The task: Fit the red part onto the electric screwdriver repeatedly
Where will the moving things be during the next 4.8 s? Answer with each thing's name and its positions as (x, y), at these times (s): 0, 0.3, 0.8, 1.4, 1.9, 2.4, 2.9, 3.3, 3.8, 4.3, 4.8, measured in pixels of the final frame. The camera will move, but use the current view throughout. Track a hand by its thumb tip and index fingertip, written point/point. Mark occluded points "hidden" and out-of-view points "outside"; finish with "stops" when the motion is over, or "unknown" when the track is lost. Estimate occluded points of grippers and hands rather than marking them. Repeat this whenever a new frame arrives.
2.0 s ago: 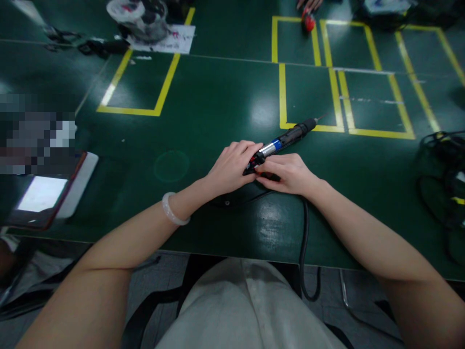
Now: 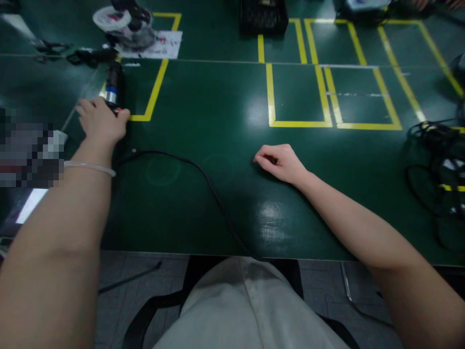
black and blue corded electric screwdriver: (111, 95) (106, 91) (108, 92) (175, 109) (249, 136) (254, 138) (255, 139) (256, 139) (257, 139) (257, 140) (253, 139)
small red plastic part: (116, 111) (115, 108) (108, 102) (171, 123) (243, 153) (248, 158) (245, 159) (244, 168) (243, 164) stops
left hand: (133, 107)/(103, 103) (132, 104)/(99, 101) (124, 103)/(102, 103) (181, 125)/(171, 120) (241, 159)/(240, 139) (245, 169)/(245, 141) (242, 170)/(246, 140) (242, 170)/(246, 141) (247, 173)/(248, 141) (248, 166)/(248, 142) (242, 167)/(244, 139)
right hand: (257, 160)/(257, 166) (256, 160)/(257, 165) (255, 160)/(256, 165) (256, 159)/(256, 166) (251, 163)/(247, 151) (248, 154)/(254, 156) (246, 163)/(250, 159) (247, 171)/(242, 170) (251, 171)/(245, 171) (256, 168)/(245, 169) (260, 158)/(254, 156)

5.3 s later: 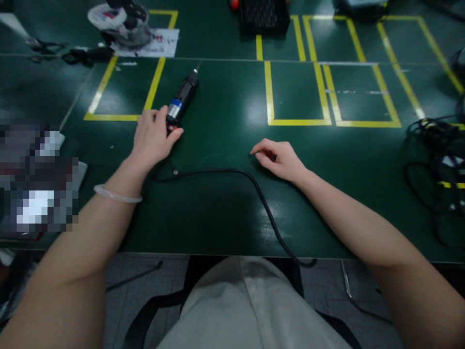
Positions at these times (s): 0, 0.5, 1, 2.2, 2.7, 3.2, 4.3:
black and blue corded electric screwdriver: (176, 105) (114, 87) (110, 86) (221, 120) (261, 138) (262, 138) (255, 136)
small red plastic part: (174, 128) (121, 106) (121, 105) (217, 140) (248, 157) (251, 161) (239, 160)
left hand: (186, 127)/(171, 108) (132, 100)/(108, 96) (133, 106)/(100, 93) (218, 143)/(214, 123) (250, 165)/(251, 139) (248, 169)/(251, 140) (241, 162)/(245, 134)
right hand: (258, 156)/(253, 157) (257, 156)/(253, 159) (256, 157)/(252, 159) (254, 157)/(250, 156) (248, 161)/(253, 158) (249, 167)/(251, 163) (258, 150)/(256, 153)

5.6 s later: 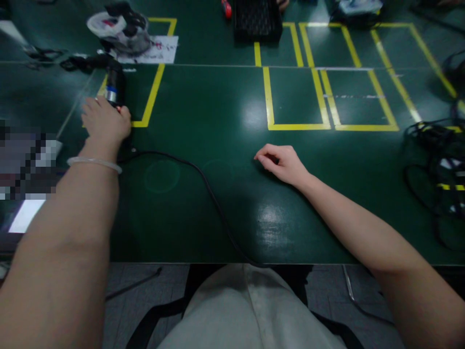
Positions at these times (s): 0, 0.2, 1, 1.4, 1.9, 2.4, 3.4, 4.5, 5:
black and blue corded electric screwdriver: (112, 91) (112, 92) (148, 103) (222, 125) (267, 146) (265, 147) (269, 148) (159, 99) (113, 91)
small red plastic part: (118, 109) (120, 110) (144, 117) (216, 143) (252, 164) (252, 163) (250, 172) (156, 120) (120, 108)
left hand: (125, 110)/(103, 102) (129, 111)/(102, 101) (153, 118)/(142, 112) (220, 145)/(215, 128) (251, 168)/(256, 145) (253, 174)/(256, 144) (256, 174)/(256, 145) (168, 118)/(147, 104) (134, 102)/(105, 97)
right hand: (259, 158)/(257, 163) (259, 158)/(256, 163) (257, 158)/(256, 163) (256, 161)/(254, 162) (251, 170)/(250, 163) (253, 163)/(258, 163) (253, 175)/(250, 175) (260, 159)/(258, 163) (258, 160)/(257, 163)

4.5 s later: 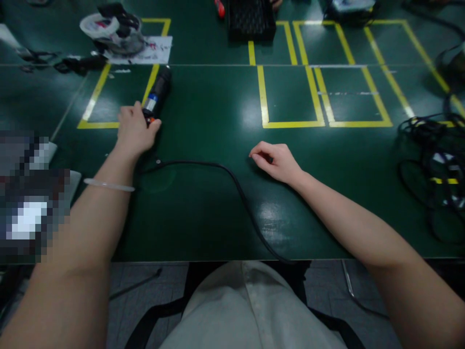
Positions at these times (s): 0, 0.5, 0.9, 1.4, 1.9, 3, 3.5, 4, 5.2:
black and blue corded electric screwdriver: (153, 99) (107, 92) (107, 91) (123, 95) (207, 117) (254, 142) (256, 143) (256, 143) (239, 134)
small red plastic part: (151, 120) (114, 109) (117, 109) (124, 108) (203, 133) (245, 160) (238, 165) (236, 161) (226, 155)
left hand: (162, 118)/(141, 105) (128, 102)/(99, 98) (167, 122)/(139, 109) (137, 106)/(120, 107) (209, 137)/(201, 122) (245, 172)/(245, 143) (243, 175)/(246, 144) (243, 174)/(245, 145) (230, 159)/(227, 132)
right hand: (254, 157)/(253, 161) (253, 158)/(251, 161) (252, 158)/(251, 162) (251, 158)/(250, 162) (251, 158)/(251, 163) (243, 157)/(249, 159) (242, 170)/(242, 170) (244, 173)/(241, 172) (253, 158)/(249, 159)

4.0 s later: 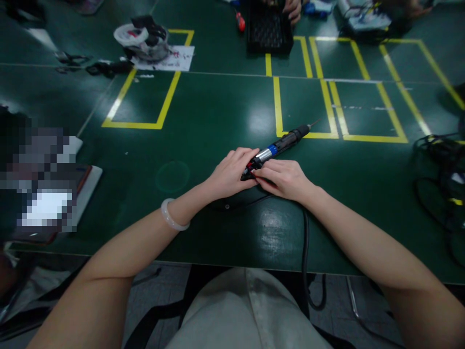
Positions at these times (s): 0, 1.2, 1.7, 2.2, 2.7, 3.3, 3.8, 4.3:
black and blue corded electric screwdriver: (271, 151) (254, 141) (185, 104) (144, 91) (145, 91) (173, 109) (244, 144) (261, 153)
small red plastic part: (251, 168) (240, 161) (182, 124) (148, 108) (151, 109) (168, 122) (237, 164) (254, 172)
left hand: (257, 181)/(260, 152) (244, 165)/(243, 139) (194, 122)/(176, 109) (162, 103)/(138, 98) (161, 109)/(137, 97) (176, 123)/(168, 117) (239, 166)/(236, 147) (253, 180)/(252, 155)
right hand: (258, 180)/(254, 178) (268, 165)/(264, 166) (266, 161)/(263, 164) (266, 160)/(263, 163) (265, 161)/(263, 164) (265, 162)/(262, 165) (259, 174)/(255, 165) (255, 176)/(258, 176)

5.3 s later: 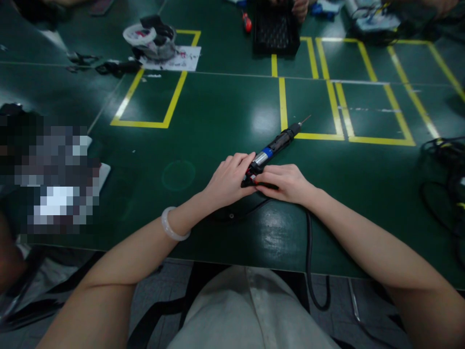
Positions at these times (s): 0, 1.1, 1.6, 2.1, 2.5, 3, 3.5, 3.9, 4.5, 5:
black and blue corded electric screwdriver: (266, 153) (244, 145) (177, 112) (139, 95) (138, 95) (150, 102) (221, 129) (270, 153) (270, 155) (271, 158)
small red plastic part: (254, 181) (232, 167) (174, 134) (143, 113) (144, 113) (148, 113) (213, 143) (259, 171) (258, 175) (258, 182)
left hand: (256, 187)/(255, 155) (238, 171)/(234, 144) (182, 134)/(169, 121) (151, 113)/(130, 105) (156, 115)/(127, 102) (160, 113)/(147, 113) (217, 148)/(213, 134) (258, 175)/(260, 155) (258, 184)/(262, 157) (254, 184)/(260, 159)
right hand: (258, 188)/(256, 186) (271, 167)/(266, 161) (270, 166)/(265, 163) (269, 166)/(264, 162) (268, 165)/(263, 162) (268, 165)/(264, 162) (269, 165)/(265, 162) (261, 179)/(258, 168) (260, 178)/(265, 175) (258, 186)/(256, 184)

